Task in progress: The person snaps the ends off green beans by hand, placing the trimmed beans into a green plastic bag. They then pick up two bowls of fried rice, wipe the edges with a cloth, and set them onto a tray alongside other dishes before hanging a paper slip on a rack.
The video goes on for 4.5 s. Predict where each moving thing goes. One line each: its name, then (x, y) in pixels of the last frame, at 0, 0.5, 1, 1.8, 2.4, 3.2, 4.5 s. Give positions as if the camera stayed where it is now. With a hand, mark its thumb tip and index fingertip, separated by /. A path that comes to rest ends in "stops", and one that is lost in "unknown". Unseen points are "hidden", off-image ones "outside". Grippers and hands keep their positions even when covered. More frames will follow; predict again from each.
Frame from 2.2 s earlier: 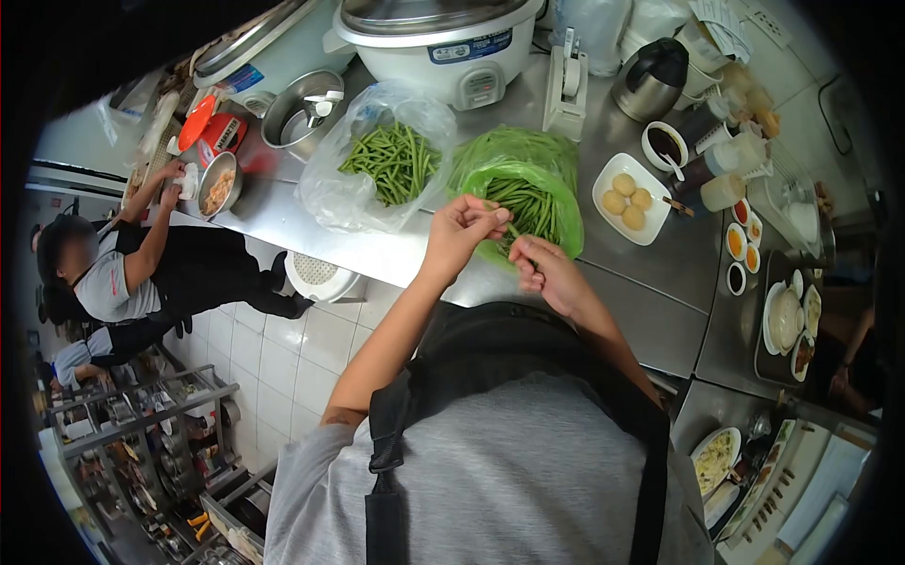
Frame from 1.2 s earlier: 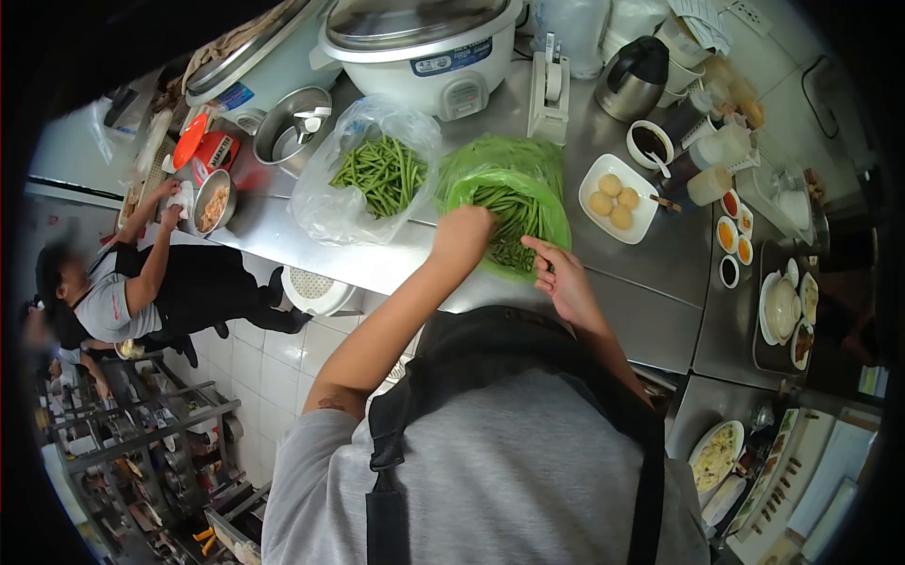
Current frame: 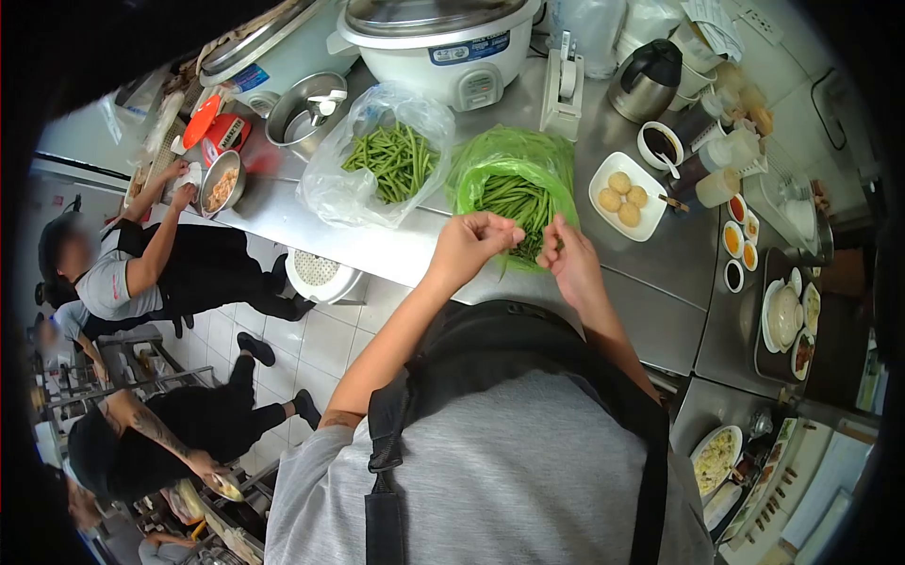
left hand: (515, 236)/(512, 232) (497, 213)/(495, 218) (527, 234)/(518, 234) (452, 179)/(460, 163) (472, 209)/(488, 190) (518, 205)/(511, 224) (511, 227)/(523, 221)
right hand: (555, 220)/(541, 233) (525, 236)/(519, 258) (550, 218)/(544, 231) (540, 224)/(523, 220) (478, 217)/(491, 227) (533, 216)/(525, 226) (501, 250)/(502, 261)

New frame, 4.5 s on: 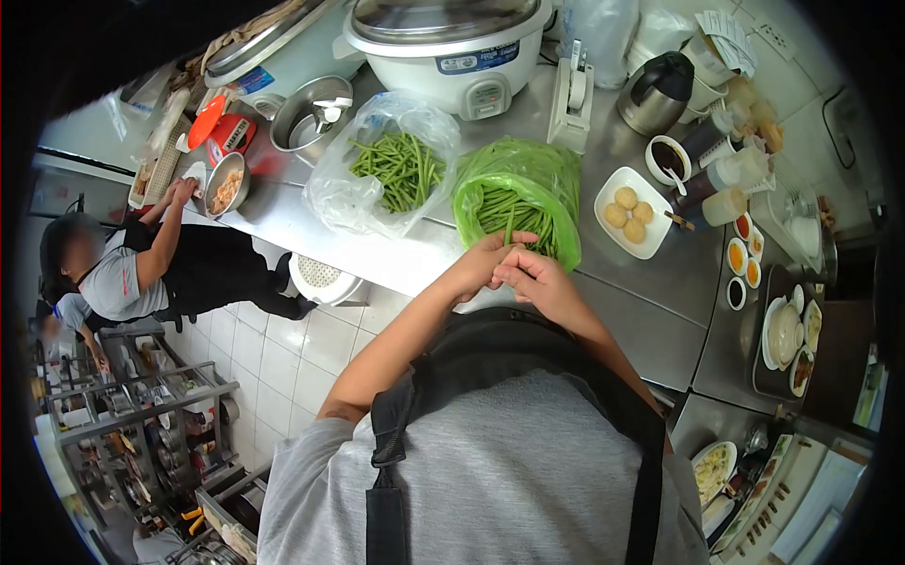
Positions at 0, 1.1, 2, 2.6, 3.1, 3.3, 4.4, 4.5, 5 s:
green bean: hidden hidden (499, 259) (494, 234) (505, 258) (516, 252) hidden hidden hidden
left hand: (514, 244)/(527, 238) (502, 218)/(494, 215) (481, 257)/(485, 246) (496, 230)/(505, 225) (490, 244)/(505, 210) (501, 258)/(512, 237) (504, 222)/(503, 212) (507, 229)/(506, 218) (516, 241)/(527, 232)
right hand: (503, 271)/(504, 280) (532, 220)/(526, 200) (519, 273)/(523, 282) (535, 245)/(520, 255) (519, 256)/(515, 271) (535, 243)/(524, 258) (545, 239)/(529, 230) (548, 234)/(531, 233) (538, 251)/(535, 271)

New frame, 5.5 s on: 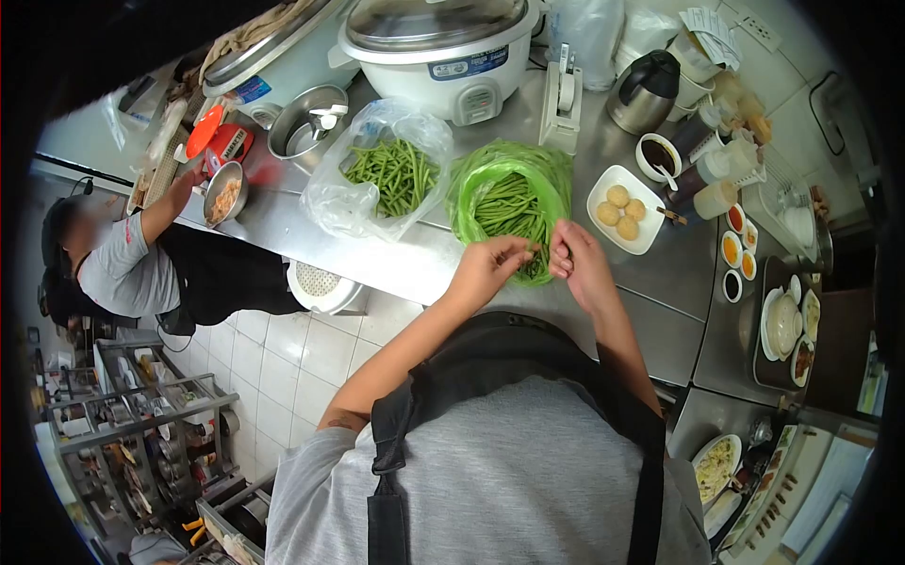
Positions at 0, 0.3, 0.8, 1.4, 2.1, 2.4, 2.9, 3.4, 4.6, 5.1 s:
green bean: (537, 250) (514, 242) (457, 216) hidden hidden hidden hidden hidden hidden hidden
green bean: hidden hidden hidden hidden (533, 244) (534, 239) (506, 232) (409, 187) hidden hidden
left hand: (524, 256)/(529, 243) (512, 233)/(518, 222) (458, 216)/(458, 208) (509, 225)/(508, 215) (520, 245)/(527, 234) (525, 249)/(527, 239) (506, 222)/(508, 214) (427, 189)/(418, 184) (485, 212)/(484, 204) (497, 197)/(501, 185)
right hand: (564, 225)/(549, 240) (527, 252)/(519, 269) (553, 235)/(546, 237) (549, 241)/(530, 251) (546, 246)/(543, 268) (556, 232)/(545, 251) (520, 257)/(508, 274) (532, 211)/(519, 201) (704, 390)/(705, 297) (505, 222)/(515, 202)

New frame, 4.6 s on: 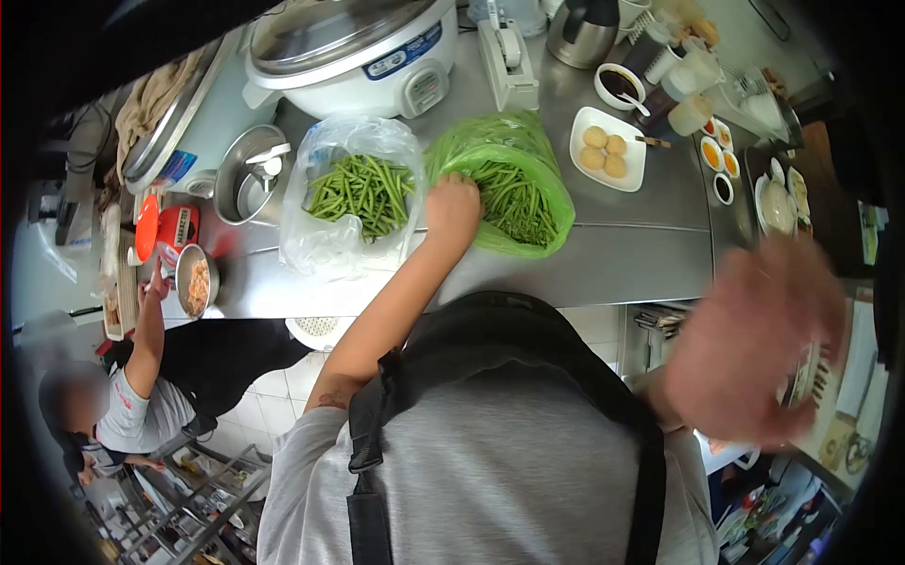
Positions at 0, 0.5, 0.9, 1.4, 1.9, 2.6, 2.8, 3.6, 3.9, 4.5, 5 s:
green bean: hidden (502, 184) (505, 182) (508, 199) (513, 210) (501, 214) (503, 207) hidden hidden hidden hidden
left hand: (473, 200)/(469, 191) (493, 188)/(493, 173) (497, 188)/(494, 178) (504, 191)/(507, 187) (510, 199)/(510, 186) (492, 185)/(500, 179) (496, 190)/(502, 179) (463, 196)/(466, 181) (360, 248)/(337, 206) (500, 223)/(513, 206) (505, 218)/(507, 208)
right hand: (797, 388)/(790, 307) (507, 209)/(508, 183) (510, 204)/(505, 201) (509, 221)/(506, 231) (516, 228)/(511, 231) (523, 226)/(502, 231) (513, 229)/(495, 237) (509, 218)/(498, 228) (536, 195)/(529, 208) (514, 224)/(521, 217) (538, 229)/(544, 231)

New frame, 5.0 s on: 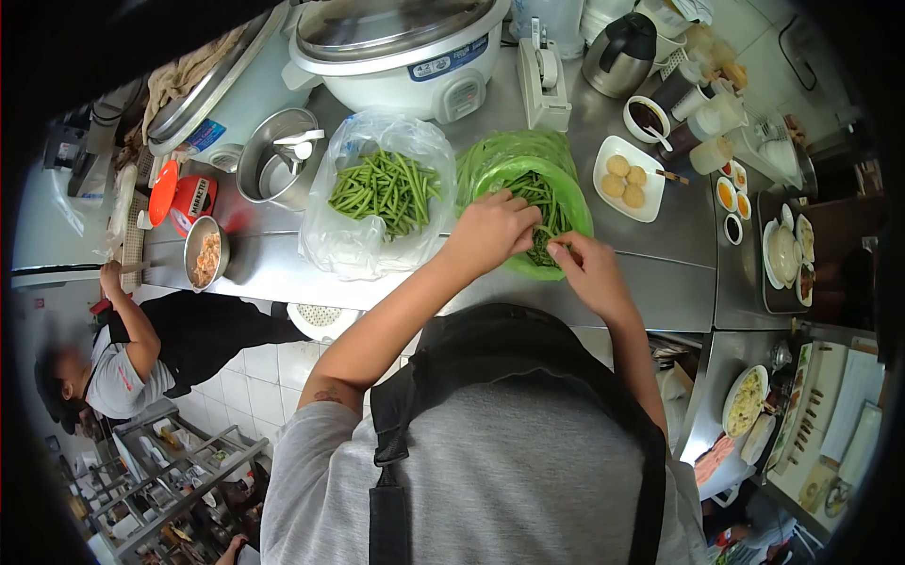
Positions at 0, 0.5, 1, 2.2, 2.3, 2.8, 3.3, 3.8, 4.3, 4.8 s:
green bean: (544, 233) (545, 235) (553, 242) (531, 228) (491, 218) hidden hidden hidden hidden hidden
green bean: hidden hidden hidden hidden hidden hidden (555, 254) (533, 259) (507, 245) (515, 252)
left hand: (527, 233)/(530, 223) (524, 234)/(530, 224) (541, 255)/(545, 251) (520, 228)/(520, 223) (499, 217)/(496, 212) (451, 219)/(456, 188) (545, 259)/(546, 249) (537, 236)/(523, 240) (500, 206)/(504, 198) (528, 243)/(537, 237)
right hand: (559, 248)/(563, 250) (562, 244)/(560, 258) (584, 222)/(571, 231) (564, 224)/(548, 232) (561, 216)/(544, 218) (535, 206)/(525, 217) (570, 247)/(566, 264) (570, 244)/(552, 251) (519, 268)/(530, 275) (508, 280)/(517, 279)

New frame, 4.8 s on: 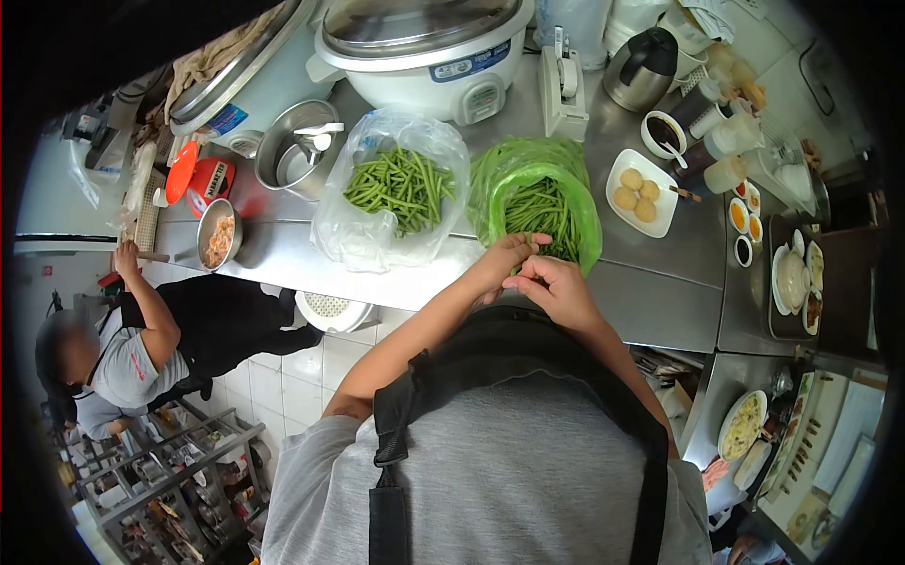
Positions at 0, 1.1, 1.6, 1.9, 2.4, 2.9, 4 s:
green bean: hidden hidden (558, 243) (548, 246) (544, 249) (550, 253) (534, 245)
left hand: (536, 249)/(546, 244) (542, 238)/(552, 225) (547, 241)/(549, 233) (531, 240)/(534, 232) (524, 248)/(533, 239) (534, 262)/(544, 258) (523, 242)/(534, 222)
right hand: (513, 283)/(522, 284) (557, 238)/(567, 232) (564, 258)/(570, 254) (562, 263)/(566, 274) (557, 259)/(558, 267) (574, 243)/(564, 267) (540, 252)/(540, 265)

